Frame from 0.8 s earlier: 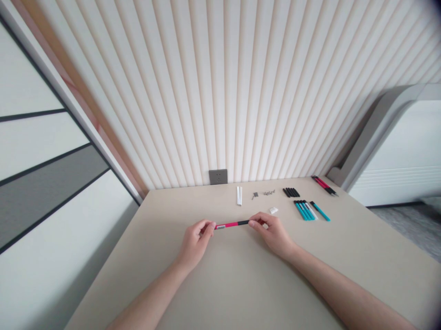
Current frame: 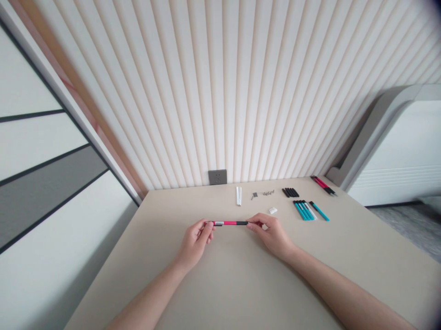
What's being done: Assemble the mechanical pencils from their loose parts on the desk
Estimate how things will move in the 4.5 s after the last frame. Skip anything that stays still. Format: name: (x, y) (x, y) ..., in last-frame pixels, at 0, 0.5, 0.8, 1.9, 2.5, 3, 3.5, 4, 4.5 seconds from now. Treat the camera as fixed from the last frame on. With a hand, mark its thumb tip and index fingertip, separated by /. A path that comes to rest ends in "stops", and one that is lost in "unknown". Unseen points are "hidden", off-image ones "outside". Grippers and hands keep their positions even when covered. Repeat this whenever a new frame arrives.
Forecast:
red and black mechanical pencil: (231, 223) (232, 226) (226, 227) (224, 233) (224, 244) (223, 244) (223, 244) (224, 243) (222, 240)
left hand: (213, 223)/(215, 233) (214, 227)/(216, 235) (211, 222)/(212, 225) (229, 238)/(214, 208) (229, 239)/(223, 216) (228, 239)/(223, 217) (228, 237)/(222, 215) (229, 237)/(223, 216) (226, 233)/(220, 215)
right hand: (250, 224)/(248, 226) (252, 222)/(255, 242) (243, 237)/(246, 246) (231, 257)/(239, 266) (243, 232)/(250, 245) (242, 232)/(251, 245) (242, 233)/(250, 246) stops

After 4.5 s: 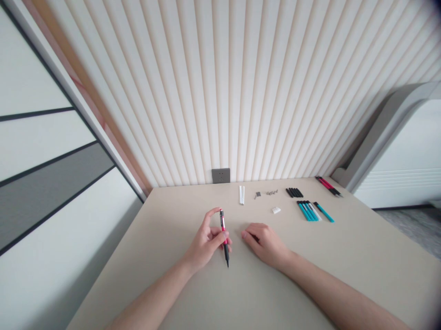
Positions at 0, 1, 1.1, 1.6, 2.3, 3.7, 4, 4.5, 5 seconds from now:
red and black mechanical pencil: (225, 237) (224, 230) (224, 229) (250, 201) (322, 185) stops
left hand: (229, 231)/(222, 213) (227, 228)/(215, 205) (227, 227)/(221, 212) (229, 230)/(231, 221) (232, 237)/(234, 241) (233, 238)/(235, 243) stops
right hand: (244, 233)/(250, 246) (236, 248)/(229, 238) (232, 251)/(228, 242) (261, 213)/(256, 209) (330, 194)/(328, 198) (342, 196)/(341, 196) (341, 195)/(340, 196) (340, 195)/(338, 196) (320, 190)/(315, 186)

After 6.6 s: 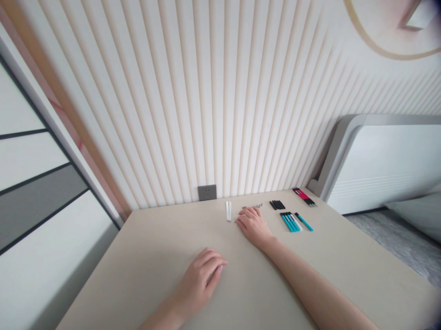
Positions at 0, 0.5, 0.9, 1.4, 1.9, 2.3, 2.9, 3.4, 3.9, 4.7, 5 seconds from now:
black pencil grip section: (272, 205) (272, 205) (270, 205) (269, 201) (215, 239) (213, 245) (212, 247) (212, 249) (214, 250) (218, 255) (218, 258)
small metal spring: (237, 221) (234, 215) (234, 215) (234, 215) (234, 215) (234, 215) hidden hidden hidden (212, 249) hidden
left hand: (222, 267)/(229, 268) (223, 274)/(232, 274) (223, 275)/(231, 276) (224, 275)/(231, 278) (207, 250)/(207, 231) (209, 250)/(213, 246) (212, 251)/(214, 245) (214, 254)/(215, 251) (215, 257)/(217, 251) (218, 261)/(216, 262) (219, 263)/(218, 266)
right hand: (238, 221)/(238, 223) (278, 209)/(276, 210) (277, 208)/(275, 209) (274, 204)/(271, 201) (225, 241)/(216, 237) (224, 247)/(215, 243) (239, 217)/(231, 209) (236, 216)/(233, 216) (238, 222)/(233, 223) (222, 242)/(219, 243) (219, 249)/(216, 251)

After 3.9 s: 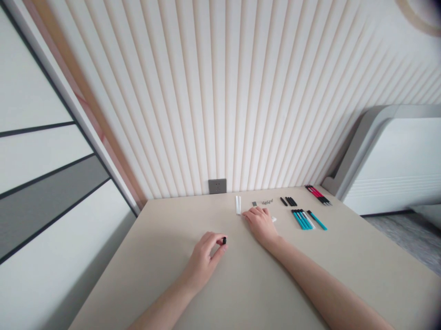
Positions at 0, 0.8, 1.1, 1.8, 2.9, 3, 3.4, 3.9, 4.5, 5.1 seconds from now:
thin white lead tube: (240, 204) (240, 204) (240, 204) (240, 204) (249, 210) (248, 211) (237, 208) (237, 227) (227, 231) (233, 238)
left hand: (225, 246)/(227, 241) (227, 250)/(226, 251) (229, 252)/(228, 254) (226, 248)/(228, 247) (226, 249)/(230, 246) (226, 248)/(229, 246) (224, 248)/(228, 244) (225, 246)/(228, 243) (225, 246)/(229, 243) (227, 249)/(227, 251)
right hand: (247, 215)/(243, 216) (232, 233)/(229, 234) (229, 239)/(226, 240) (244, 221)/(237, 217) (253, 217)/(254, 225) (255, 218)/(256, 224) (248, 214)/(246, 218) (235, 235)/(232, 235) (229, 244)/(224, 235) (231, 241)/(229, 243)

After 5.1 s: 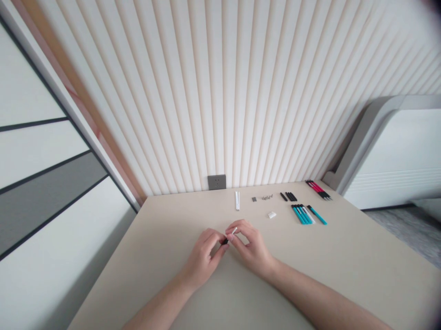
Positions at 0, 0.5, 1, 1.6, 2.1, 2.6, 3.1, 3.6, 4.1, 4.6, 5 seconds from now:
black pencil grip section: (224, 242) (224, 243) (225, 240) (226, 245) (222, 252) stops
thin white lead tube: (232, 234) (230, 236) (232, 229) (226, 228) (223, 228) stops
teal pencil barrel: (298, 214) (298, 214) (298, 214) (298, 214) (298, 214) (297, 208) (278, 202) (240, 230) (236, 234) stops
left hand: (226, 244)/(226, 246) (226, 246)/(227, 246) (225, 244)/(228, 240) (225, 243)/(226, 238) (223, 237)/(222, 242) (221, 238)/(217, 245) (222, 238)/(217, 246) (221, 237)/(223, 228) (223, 239)/(226, 237) stops
right hand: (230, 236)/(228, 239) (227, 240)/(227, 245) (231, 235)/(226, 231) (262, 203)/(260, 202) (297, 210)/(298, 211) (297, 210)/(298, 212) (273, 197)/(271, 199) (239, 232)/(235, 224) (255, 216)/(253, 217) (273, 216)/(273, 218) (271, 215)/(270, 215)

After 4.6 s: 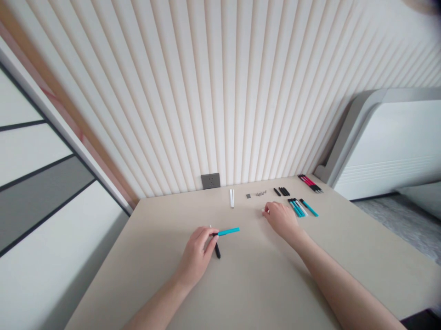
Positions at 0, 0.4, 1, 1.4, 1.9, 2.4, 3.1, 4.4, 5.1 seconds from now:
black pencil grip section: (217, 250) (217, 250) (217, 250) (217, 250) (217, 250) (217, 250) (217, 250) (225, 238) (238, 218)
thin white lead tube: (211, 227) (211, 227) (211, 227) (211, 227) (211, 227) (211, 227) (211, 227) (216, 233) (225, 220)
teal pencil barrel: (226, 232) (226, 232) (224, 230) (222, 228) (222, 233) (218, 237) (218, 230) (210, 223) (206, 223)
small white plastic insert: (263, 211) (262, 210) (245, 214) (235, 223) (231, 230) hidden hidden hidden hidden
left hand: (216, 237)/(219, 235) (216, 238)/(219, 235) (215, 236)/(217, 233) (212, 234)/(215, 230) (216, 238)/(220, 234) (215, 238)/(221, 231) (216, 238)/(218, 236) (210, 231)/(210, 229) (202, 227)/(205, 223)
right hand: (267, 212)/(268, 214) (265, 211)/(264, 211) (246, 215)/(243, 217) (237, 223)/(233, 224) (235, 234)/(227, 227) (234, 239)/(227, 233) (228, 244)/(223, 229) (229, 242)/(226, 241) (243, 221)/(235, 219)

